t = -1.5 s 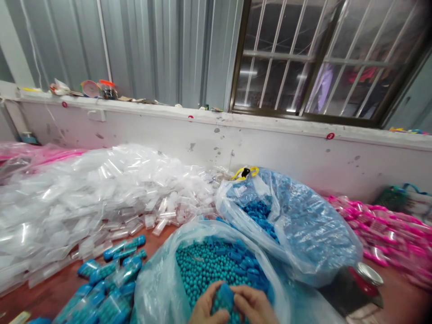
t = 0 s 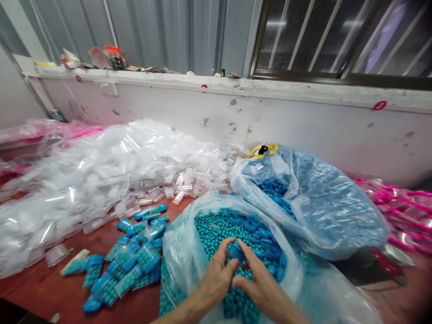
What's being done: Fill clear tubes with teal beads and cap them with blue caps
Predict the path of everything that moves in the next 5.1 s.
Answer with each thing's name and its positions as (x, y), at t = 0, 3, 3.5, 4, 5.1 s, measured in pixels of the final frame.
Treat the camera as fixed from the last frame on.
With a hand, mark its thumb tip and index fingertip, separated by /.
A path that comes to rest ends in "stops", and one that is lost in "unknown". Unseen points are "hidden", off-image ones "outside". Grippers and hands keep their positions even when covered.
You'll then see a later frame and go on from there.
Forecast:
clear plastic tube: hidden hidden (225, 248) hidden (233, 268)
left hand: (237, 262)/(237, 242) (233, 241)/(231, 230) (230, 255)/(230, 253) unknown
right hand: (235, 279)/(236, 243) (239, 236)/(233, 231) (245, 255)/(241, 248) (262, 261)/(254, 254) (245, 248)/(248, 250)

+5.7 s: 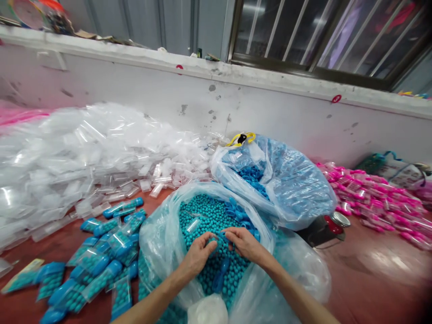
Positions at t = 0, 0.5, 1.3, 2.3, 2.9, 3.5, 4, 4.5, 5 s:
clear plastic tube: (216, 246) (216, 255) (213, 254) (213, 254) (215, 255) (190, 227) hidden hidden hidden
blue cap: (225, 238) (223, 239) (218, 242) (217, 244) (215, 242) (184, 227) hidden hidden hidden
clear plastic tube: (193, 225) (193, 225) (193, 225) (193, 225) (193, 225) (194, 223) (195, 221) (208, 225) (215, 243)
left hand: (219, 241)/(219, 244) (223, 250)/(221, 235) (220, 248)/(217, 233) (220, 249)/(218, 238) (222, 243)/(220, 238) (187, 233)/(187, 223) (195, 223)/(192, 221) (210, 234)/(213, 226) (209, 246)/(222, 237)

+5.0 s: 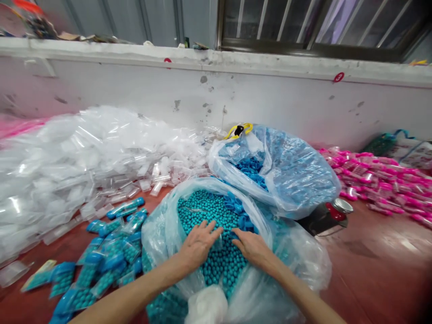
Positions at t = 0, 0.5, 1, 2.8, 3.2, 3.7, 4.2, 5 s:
clear plastic tube: (216, 237) (221, 238) (225, 240) (222, 241) (221, 241) (221, 245) (221, 242) hidden
left hand: (210, 240)/(223, 230) (216, 257)/(220, 254) (230, 241)/(232, 241) (229, 235)/(228, 227) (228, 238)/(227, 231) (229, 239)/(229, 231) (220, 237)/(221, 225) (125, 220)/(129, 211)
right hand: (235, 240)/(232, 232) (235, 243)/(232, 236) (241, 229)/(237, 224) (235, 240)/(226, 235) (233, 229)/(228, 215) (217, 265)/(220, 221) (218, 260)/(222, 217) (138, 265)/(128, 225)

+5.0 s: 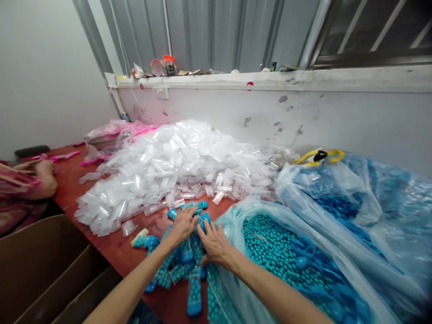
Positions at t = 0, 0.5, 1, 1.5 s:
pile of capped tubes of teal beads: (181, 248) (151, 294) (168, 270) (165, 274)
left hand: (196, 219)/(198, 212) (155, 266)/(164, 255) (173, 225)/(173, 214) (170, 251)/(170, 239)
right hand: (201, 269)/(197, 225) (162, 317)/(163, 263) (191, 224)/(191, 206) (183, 251)/(177, 236)

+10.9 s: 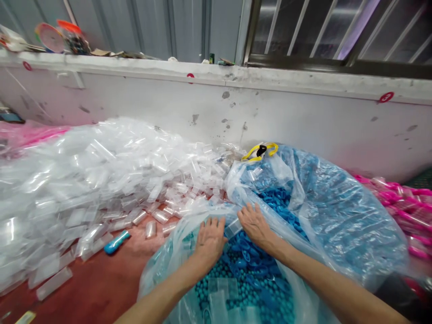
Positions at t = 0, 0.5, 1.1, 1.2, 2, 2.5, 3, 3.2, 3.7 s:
translucent plastic bag of teal beads: (233, 270) (242, 293) stops
clear plastic tube: (233, 229) (240, 236) (234, 234) (224, 225) hidden hidden hidden hidden hidden
clear plastic tube: hidden hidden hidden hidden (224, 287) (238, 300) (230, 308) (219, 289) (213, 243)
left hand: (224, 238)/(225, 221) (216, 248)/(218, 232) (203, 243)/(202, 223) (204, 243)/(204, 221) outside/(243, 315) (222, 317)/(240, 278) outside/(238, 295) (205, 302)/(219, 279) (208, 245)/(212, 235)
right hand: (244, 218)/(240, 219) (243, 233)/(239, 233) (235, 233)/(231, 230) (230, 229)/(225, 218) outside (246, 306)/(247, 311) (241, 313)/(247, 317) (234, 293)/(238, 297) (220, 245)/(214, 242)

